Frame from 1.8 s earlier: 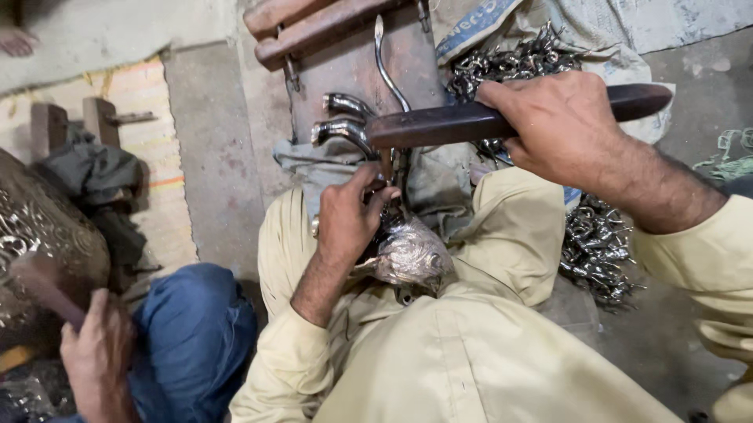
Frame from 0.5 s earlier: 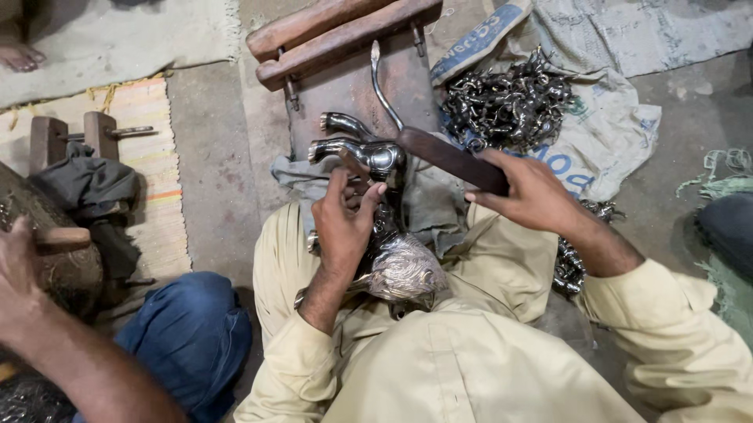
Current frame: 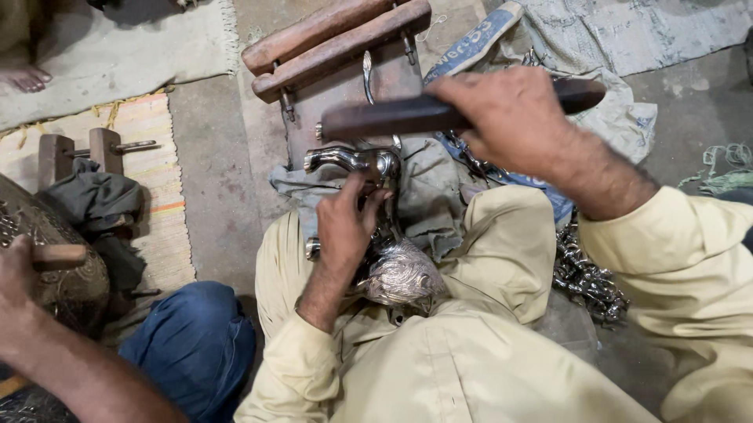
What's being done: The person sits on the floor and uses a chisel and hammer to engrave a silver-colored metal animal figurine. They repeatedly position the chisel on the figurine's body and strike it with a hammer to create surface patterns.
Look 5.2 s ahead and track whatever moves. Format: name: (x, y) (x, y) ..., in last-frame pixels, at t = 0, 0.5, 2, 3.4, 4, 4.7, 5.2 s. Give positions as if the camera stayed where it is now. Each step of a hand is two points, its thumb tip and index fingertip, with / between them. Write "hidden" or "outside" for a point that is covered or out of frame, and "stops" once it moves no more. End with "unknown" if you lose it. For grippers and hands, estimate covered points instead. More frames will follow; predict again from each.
dark wooden hammer stick: (464, 109) (513, 130) (504, 115) (511, 207) (500, 148) (438, 98) (452, 112)
small chisel: (367, 184) (406, 160) (381, 161) (417, 169) (402, 159) (365, 170) (342, 180)
left hand: (382, 185)/(371, 172) (406, 189)/(399, 164) (394, 188)/(377, 165) (407, 198)/(411, 171) (400, 190)/(396, 164) (378, 187)/(362, 177) (364, 187)/(346, 177)
right hand: (468, 131)/(442, 94) (501, 157)/(508, 129) (496, 131)/(469, 99) (503, 222)/(509, 189) (499, 163)/(498, 136) (458, 126)/(432, 93) (460, 133)/(432, 100)

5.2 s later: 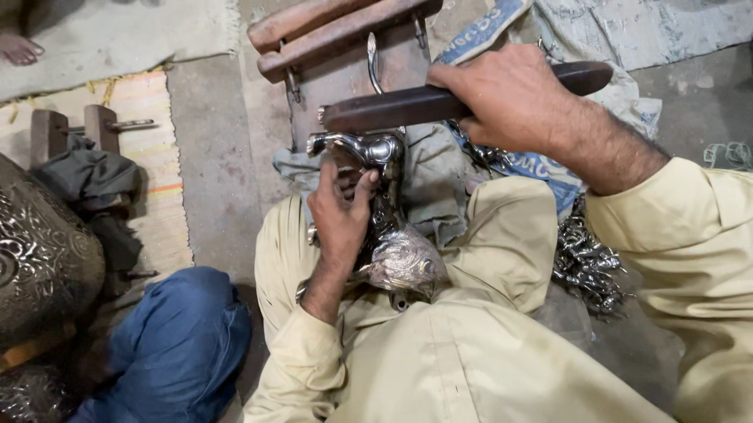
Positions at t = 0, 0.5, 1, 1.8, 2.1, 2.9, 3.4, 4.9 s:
dark wooden hammer stick: (466, 99) (470, 86) (472, 75) (525, 144) (524, 182) (524, 169) (503, 100) (507, 158)
small chisel: (351, 167) (368, 171) (375, 151) (427, 151) (415, 138) (428, 154) (406, 137) (425, 149)
left hand: (372, 175)/(354, 164) (379, 183)/(361, 157) (389, 171)/(374, 153) (415, 180)/(420, 153) (412, 168)/(415, 142) (413, 182)/(421, 157) (408, 170)/(403, 141) (413, 180)/(418, 154)
right hand: (473, 121)/(445, 86) (469, 99)/(440, 76) (469, 98)/(463, 62) (516, 159)/(517, 127) (512, 200)/(516, 169) (514, 182)/(516, 147) (504, 132)/(503, 97) (484, 179)/(488, 160)

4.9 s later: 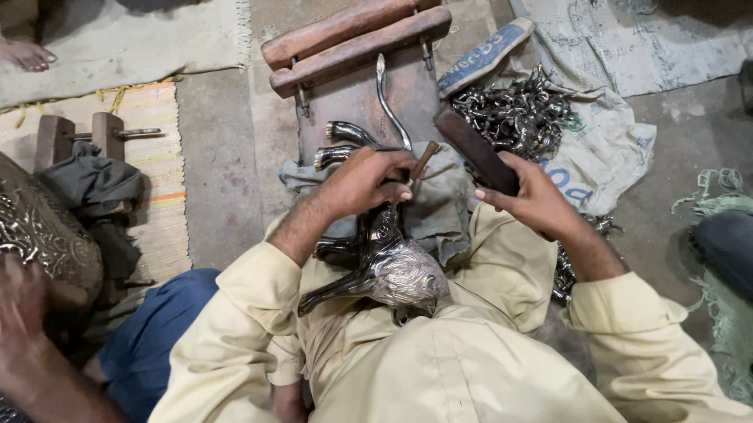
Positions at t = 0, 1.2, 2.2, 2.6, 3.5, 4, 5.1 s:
dark wooden hammer stick: (500, 175) (478, 107) (498, 170) (502, 206) (484, 125) (508, 125) (514, 187)
small chisel: (420, 166) (377, 162) (383, 146) (437, 170) (380, 165) (394, 158) (427, 168)
left hand: (408, 195)/(413, 170) (389, 189)/(374, 170) (389, 183)/(386, 158) (416, 200)/(425, 176) (391, 183)/(375, 170) (400, 185)/(387, 164) (410, 200)/(415, 175)
right hand: (478, 195)/(481, 176) (468, 124)/(450, 93) (474, 195)/(473, 169) (480, 219)/(489, 195) (480, 145)/(478, 108) (497, 141)/(484, 103) (501, 202)/(510, 166)

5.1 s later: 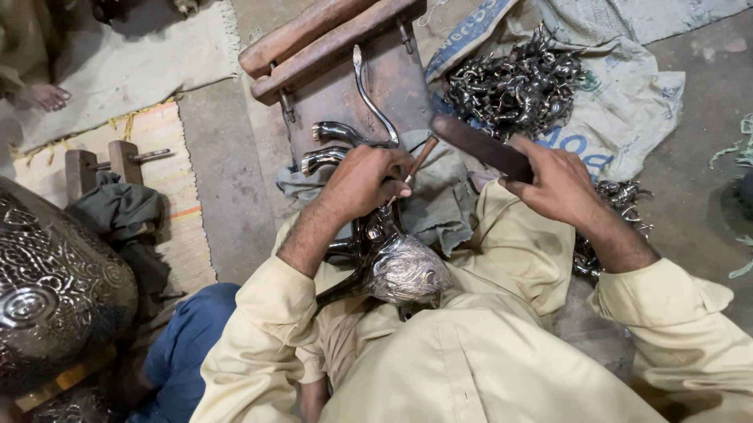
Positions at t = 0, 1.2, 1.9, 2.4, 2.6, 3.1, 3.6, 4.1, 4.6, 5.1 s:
dark wooden hammer stick: (518, 166) (518, 214) (520, 212) (522, 207) (520, 211) (517, 207) (518, 207) (523, 205) (526, 203) (522, 211)
small chisel: (420, 159) (312, 217) (266, 319) hidden hidden hidden (252, 335) (358, 258) (381, 225) (370, 267)
silver lion figurine: (381, 226) (381, 226) (381, 226) (381, 226) (381, 226) (381, 226) (381, 226) (381, 226) (406, 207) (388, 230)
left hand: (406, 194)/(409, 167) (339, 229)/(327, 217) (267, 322)/(271, 322) (191, 329)/(188, 312) (104, 306)/(109, 276) (110, 278)/(131, 237) (214, 318)/(201, 304) (350, 245)/(342, 241) (381, 245)/(378, 245) (377, 272)/(387, 270)
right hand: (505, 183)/(512, 143) (496, 215)/(500, 212) (499, 213)/(500, 208) (498, 209)/(497, 204) (497, 209)/(496, 204) (497, 206)/(497, 202) (496, 206)/(499, 202) (499, 204)/(503, 201) (503, 202)/(508, 200) (499, 208)/(504, 205)

